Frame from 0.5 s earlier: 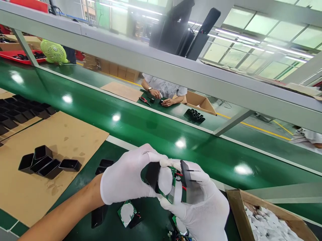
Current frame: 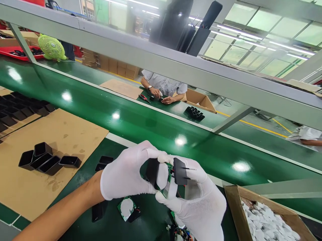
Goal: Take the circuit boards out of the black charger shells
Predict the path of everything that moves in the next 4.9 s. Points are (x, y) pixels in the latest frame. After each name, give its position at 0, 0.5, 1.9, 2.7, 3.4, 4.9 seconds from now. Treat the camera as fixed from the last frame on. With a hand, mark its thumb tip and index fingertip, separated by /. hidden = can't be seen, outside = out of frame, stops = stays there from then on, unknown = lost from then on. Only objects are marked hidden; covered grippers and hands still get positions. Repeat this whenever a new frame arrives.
black charger shell: (152, 172) (154, 175) (136, 209) outside outside outside
green circuit board with plug cap: (165, 177) (164, 179) (140, 211) outside outside hidden
left hand: (162, 182)/(173, 166) (161, 183)/(169, 168) (148, 216)/(140, 188) outside outside outside
right hand: (158, 180)/(168, 167) (150, 187)/(165, 159) (128, 226)/(148, 235) outside outside unknown

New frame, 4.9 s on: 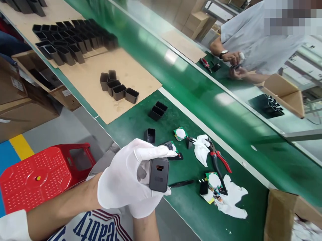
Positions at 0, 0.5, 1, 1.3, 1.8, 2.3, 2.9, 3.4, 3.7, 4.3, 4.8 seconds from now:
black charger shell: (159, 175) (152, 166) (112, 127) (110, 99) (106, 93) (108, 105) (114, 109) (100, 109) (117, 126) (109, 122) (103, 109)
green circuit board with plug cap: hidden hidden hidden (115, 92) (109, 84) (110, 101) (117, 107) (110, 95) (109, 97) (108, 100) (108, 102)
left hand: (168, 182)/(167, 153) (154, 176)/(170, 151) (117, 130)/(125, 114) (106, 115)/(97, 97) (88, 118)/(82, 111) (107, 117)/(99, 104) (119, 116)/(113, 104) (110, 118)/(95, 95) (119, 135)/(107, 100) (111, 127)/(102, 100) (112, 113)/(104, 102)

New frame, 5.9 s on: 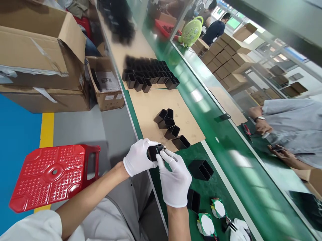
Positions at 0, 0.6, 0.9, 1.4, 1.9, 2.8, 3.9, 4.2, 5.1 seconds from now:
black charger shell: (153, 153) (153, 152) (153, 148) (153, 150) (151, 149) (157, 147) (171, 161) (184, 182) outside
green circuit board with plug cap: (160, 148) (159, 148) (159, 145) (159, 146) (157, 145) (162, 145) hidden hidden outside
left hand: (158, 157)/(159, 144) (156, 154)/(159, 145) (157, 149)/(158, 141) (157, 153)/(159, 143) (157, 150)/(157, 143) (153, 156)/(154, 128) (170, 171)/(168, 148) (184, 194)/(190, 168) outside
right hand: (160, 155)/(160, 151) (157, 155)/(157, 148) (158, 152)/(156, 146) (158, 153)/(160, 150) (156, 154)/(155, 146) (161, 148)/(160, 143) (177, 161)/(165, 152) (184, 179)/(173, 171) outside

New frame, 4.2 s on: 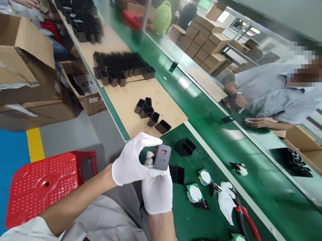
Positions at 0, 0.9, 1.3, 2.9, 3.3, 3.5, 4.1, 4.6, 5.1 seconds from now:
black charger shell: (162, 157) (267, 192) (249, 177) (261, 161) stops
green circuit board with plug cap: hidden (271, 195) (251, 178) (264, 159) stops
black charger shell: (177, 175) (177, 175) (177, 175) (177, 175) (178, 182) (191, 207) (165, 150) (167, 154) (167, 154)
black charger shell: (184, 149) (184, 149) (184, 149) (184, 149) (184, 149) (184, 149) (184, 149) (185, 156) (197, 232)
green circuit board with plug cap: (195, 193) (195, 193) (195, 193) hidden (221, 240) (214, 238) (208, 238) (203, 237) outside
left hand: (163, 168)/(161, 142) (257, 197)/(270, 190) (257, 184)/(252, 177) (174, 196)/(183, 174) (173, 188)/(183, 170) (182, 218)/(192, 192) (164, 154)/(159, 136) (185, 162)/(189, 143) (189, 240)/(221, 217)
right hand: (162, 155)/(153, 151) (288, 190)/(285, 190) (276, 182)/(267, 181) unknown

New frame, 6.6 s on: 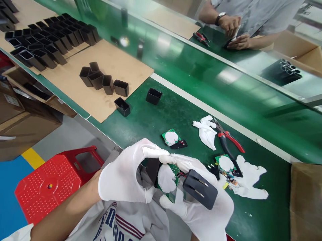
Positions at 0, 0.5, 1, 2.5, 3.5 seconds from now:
black charger shell: (151, 171) (152, 169) (151, 169) (134, 149) (96, 111)
green circuit board with plug cap: (168, 179) (165, 176) (162, 174) (139, 150) (99, 103)
left hand: (154, 181)/(171, 159) (156, 183)/(169, 157) (154, 182)/(166, 156) (138, 157)/(140, 131) (102, 113)/(93, 99)
right hand: (157, 184)/(168, 162) (148, 184)/(157, 175) (147, 183)/(160, 162) (140, 170)/(145, 161) (100, 114)/(90, 101)

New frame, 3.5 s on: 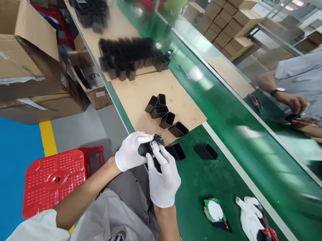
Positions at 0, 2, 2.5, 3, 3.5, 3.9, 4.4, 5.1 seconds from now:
black charger shell: (146, 148) (165, 154) (181, 197) outside outside outside outside outside
green circuit board with plug cap: (155, 145) hidden hidden hidden outside outside outside outside
left hand: (149, 150)/(152, 139) (166, 161)/(174, 145) (187, 213)/(209, 205) outside outside outside outside outside

